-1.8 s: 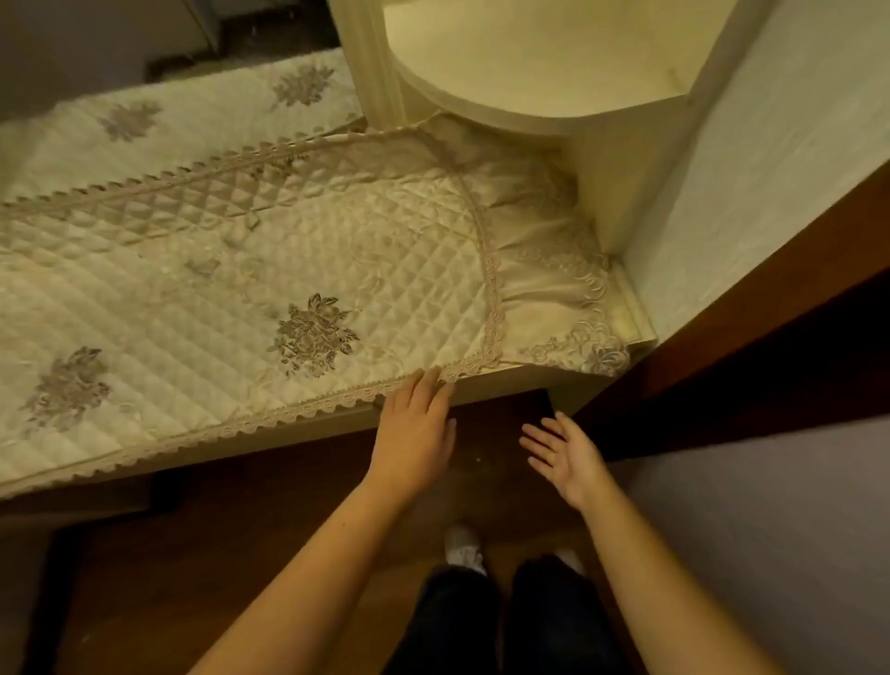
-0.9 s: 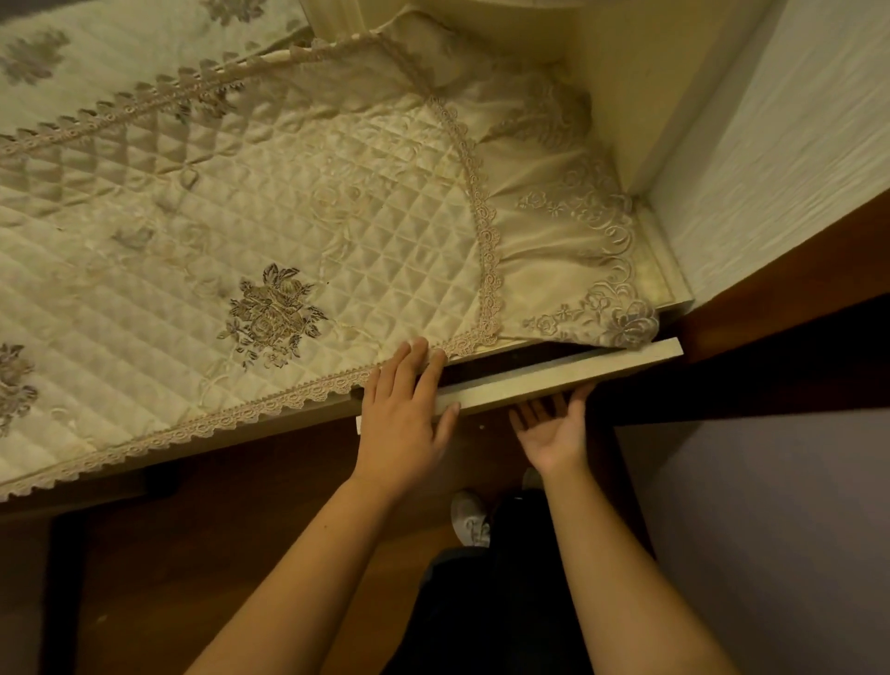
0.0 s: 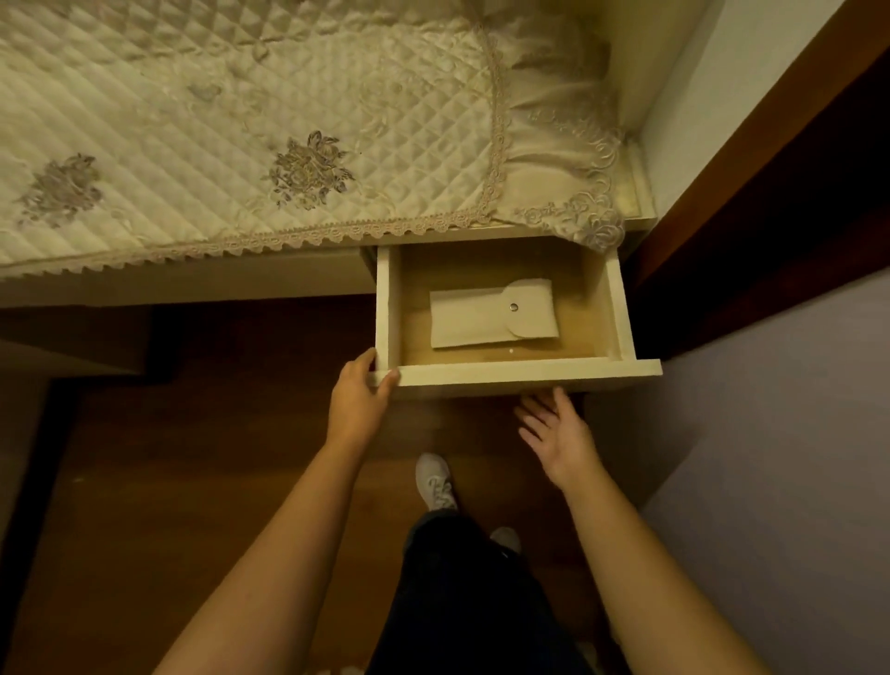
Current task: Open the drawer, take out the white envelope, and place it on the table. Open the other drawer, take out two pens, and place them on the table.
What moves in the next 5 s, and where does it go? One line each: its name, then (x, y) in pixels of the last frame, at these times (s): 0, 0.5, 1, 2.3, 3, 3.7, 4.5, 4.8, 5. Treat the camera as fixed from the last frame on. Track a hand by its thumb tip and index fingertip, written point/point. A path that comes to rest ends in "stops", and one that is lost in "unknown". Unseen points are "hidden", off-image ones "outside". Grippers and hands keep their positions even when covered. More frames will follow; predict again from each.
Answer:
cream wooden drawer: (508, 317) (505, 320) (505, 320) (503, 326) (501, 296) (498, 286) (489, 263) stops
white envelope pouch with snap: (494, 315) (494, 328) (486, 326) (397, 162) stops
left hand: (397, 369)/(371, 345) (398, 390)/(371, 356) (399, 395)/(376, 355) (402, 388)/(374, 348) (398, 286)/(354, 217) (395, 259)/(361, 226) (304, 357)/(298, 350) (241, 520)/(253, 513) (202, 589)/(218, 578)
right hand: (553, 386)/(534, 390) (529, 313)/(549, 301) (521, 327)/(536, 321) (513, 220)/(521, 194) (572, 227)/(583, 211) (578, 183)/(578, 184) (544, 297)/(549, 268) (511, 333)/(512, 325) (472, 347)/(470, 345)

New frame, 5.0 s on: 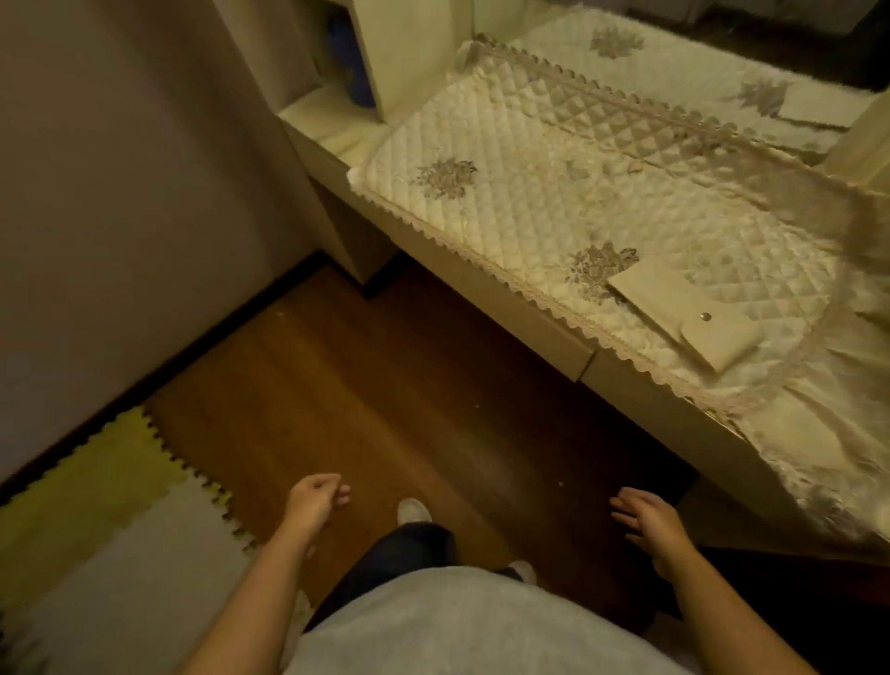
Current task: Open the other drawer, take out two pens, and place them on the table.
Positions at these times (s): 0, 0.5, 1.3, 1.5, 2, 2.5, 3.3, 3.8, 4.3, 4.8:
cream wooden drawer: (327, 170) (327, 170) (327, 170) (327, 170) (327, 170) (330, 175) (281, 175) (274, 181) (290, 194) (290, 194)
thick dark makeup pen: hidden hidden hidden hidden hidden hidden (241, 150) (241, 150) (308, 203) (300, 192)
left hand: (336, 477)/(344, 477) (205, 451)/(218, 451) (242, 198)/(250, 200) (269, 155)/(277, 154) (310, 151)/(325, 141) (302, 155)/(320, 136) (246, 190)/(256, 191) (227, 194)/(240, 195) (255, 180)/(269, 178) (301, 210)/(316, 208)
right hand: (624, 497)/(619, 491) (452, 384)/(455, 389) (363, 236)/(367, 245) (360, 222)/(366, 233) (361, 214)/(365, 228) (358, 208)/(362, 211) (282, 244)/(295, 254) (249, 194)/(260, 194) (317, 223)/(336, 225) (312, 212)/(325, 213)

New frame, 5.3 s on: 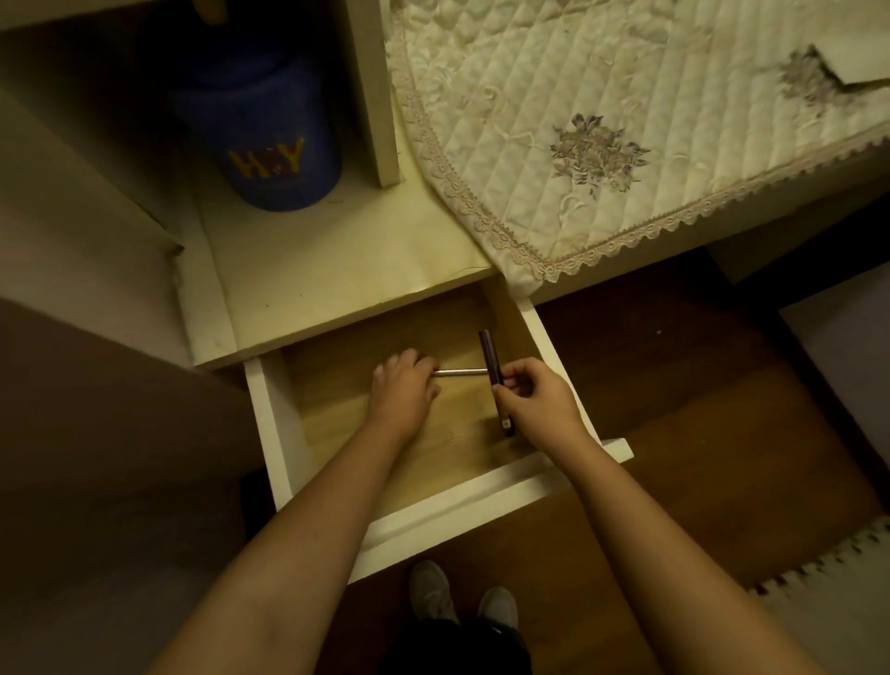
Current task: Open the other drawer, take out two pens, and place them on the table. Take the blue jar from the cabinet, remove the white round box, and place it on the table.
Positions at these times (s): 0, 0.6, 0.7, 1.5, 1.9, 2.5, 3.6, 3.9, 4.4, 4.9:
cream wooden drawer: (417, 425) (417, 425) (417, 425) (417, 425) (417, 425) (417, 425) (423, 415) (417, 376) (403, 340) (381, 331)
thick dark makeup pen: (496, 380) (566, 408) (608, 415) (812, 133) (727, 96) (712, 98) stops
thin silver makeup pen: (456, 372) (426, 418) (441, 416) (698, 120) (641, 83) (620, 114) stops
left hand: (438, 377)/(435, 355) (398, 442)/(400, 441) (410, 445)/(414, 443) (659, 161)/(648, 167) (626, 113)/(615, 121) (595, 204)/(556, 193) (490, 486)/(450, 468) (466, 415)/(395, 362) (434, 334)/(361, 259) (417, 341)/(368, 287)
right hand: (495, 383)/(496, 367) (559, 406)/(559, 391) (604, 412)/(600, 394) (806, 140)/(794, 133) (725, 94)/(720, 95) (689, 133)/(671, 115) (529, 284)/(517, 248) (519, 256)/(523, 250) (521, 222)/(531, 220) (518, 232)/(529, 223)

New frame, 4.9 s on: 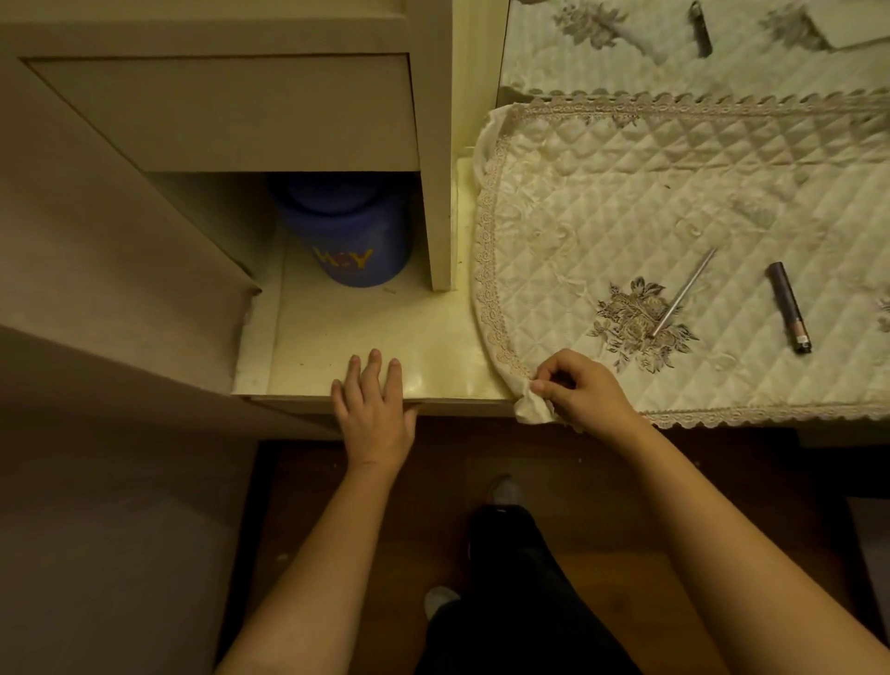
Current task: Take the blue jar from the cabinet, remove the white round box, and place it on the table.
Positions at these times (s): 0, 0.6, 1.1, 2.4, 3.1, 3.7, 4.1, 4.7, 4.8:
cream wooden drawer: (389, 408) (361, 408) stops
blue plastic jar: (350, 239) (350, 239) (350, 239) (332, 311) (333, 331) (301, 315) stops
blue lid with yellow knob: (334, 193) (334, 193) (334, 193) (325, 270) (325, 292) (171, 278) (126, 274) (190, 285) (221, 285)
white round box: hidden hidden hidden hidden hidden (320, 305) (329, 301) (327, 285) (342, 278)
left hand: (414, 430)/(390, 371) (387, 400)/(354, 357) (310, 290)/(287, 268) (316, 343)/(268, 272) (333, 299)/(329, 250) (175, 271)/(181, 251) (132, 271)/(142, 254) (199, 283)/(189, 255) (228, 279)/(223, 253)
right hand: (529, 382)/(538, 382) (522, 385)/(514, 372) (373, 274)/(396, 229) (310, 330)/(395, 267) (363, 349)/(402, 291) (357, 315)/(364, 270) (313, 330)/(321, 258) (303, 312)/(319, 222) (328, 303)/(346, 208)

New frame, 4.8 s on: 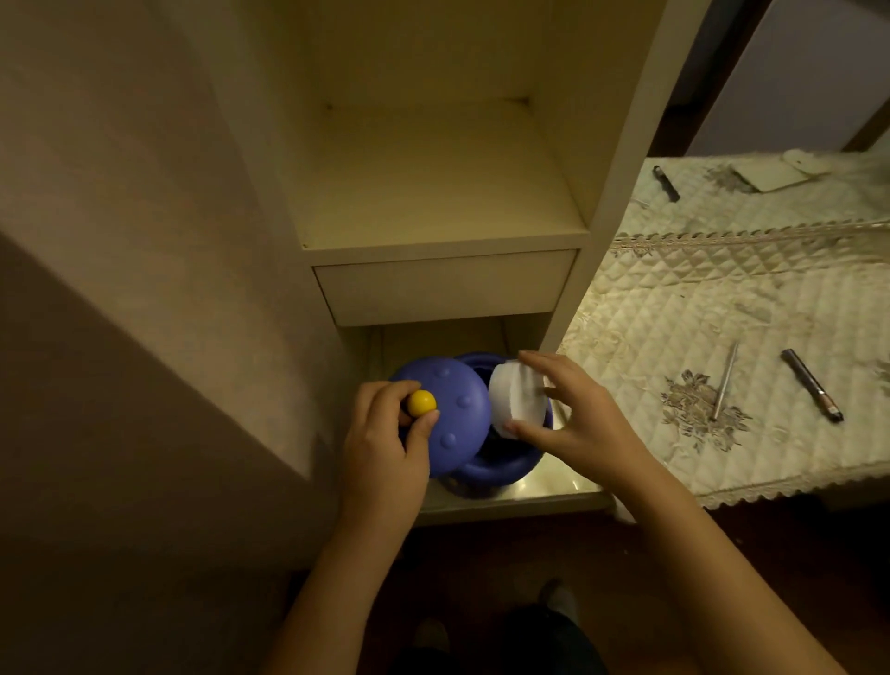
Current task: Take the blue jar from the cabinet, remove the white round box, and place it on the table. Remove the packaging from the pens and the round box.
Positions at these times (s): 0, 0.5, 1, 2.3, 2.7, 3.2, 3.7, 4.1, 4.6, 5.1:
thick dark makeup pen: (812, 385) (812, 385) (812, 385) (812, 385) (812, 385) (812, 385) (812, 385) (814, 384) outside outside
blue plastic jar: (494, 436) (494, 436) (487, 436) (468, 369) (484, 381) stops
blue lid with yellow knob: (432, 415) (489, 413) (487, 409) (473, 339) (484, 347) stops
white round box: (517, 399) (634, 423) (622, 433) (674, 463) (651, 414) (661, 418) stops
left hand: (431, 409)/(423, 389) (492, 405)/(482, 389) (506, 444)/(458, 376) (511, 391)/(421, 356) (570, 463)/(536, 424) (710, 449)/(701, 430) (850, 413)/(831, 396) (824, 411)/(823, 392) (889, 313)/outside outside/(885, 310)
right hand: (504, 420)/(511, 345) (627, 428)/(657, 379) (619, 437)/(647, 389) (667, 452)/(695, 421) (635, 409)/(658, 382) (870, 495)/(869, 473) outside outside/(888, 360) outside outside

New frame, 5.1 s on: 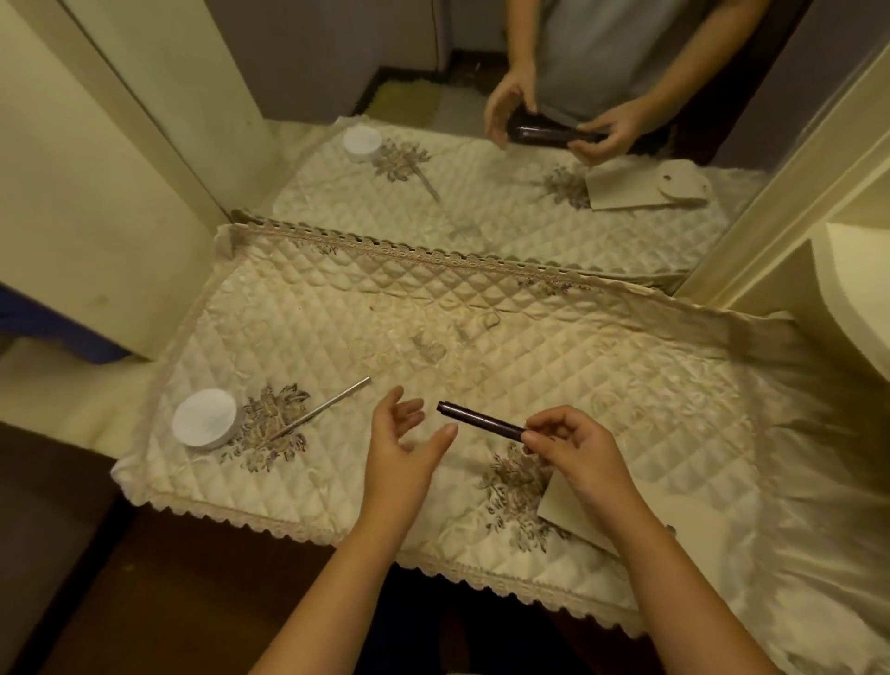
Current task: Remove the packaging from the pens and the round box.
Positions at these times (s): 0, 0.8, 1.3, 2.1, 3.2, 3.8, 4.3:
thick dark makeup pen: (489, 423) (484, 422) (454, 433) (468, 452) stops
thin silver makeup pen: (320, 409) (320, 409) (320, 409) (329, 399) (323, 395) (334, 387) (346, 381)
dark pen cap: hidden (496, 398) (514, 405) (510, 428) stops
small silver pen cap: hidden hidden hidden hidden (322, 371) (337, 361) (379, 399)
left hand: (453, 421)/(412, 381) (495, 418)/(504, 415) (462, 427)/(462, 424) (336, 408)/(330, 398) (325, 391)/(326, 401) (340, 391)/(342, 394) (353, 377)/(344, 386)
right hand: (519, 436)/(525, 425) (490, 402)/(489, 391) (512, 396)/(513, 389) (423, 411)/(422, 403) (330, 381)/(332, 374) (350, 368)/(348, 362) (389, 401)/(391, 395)

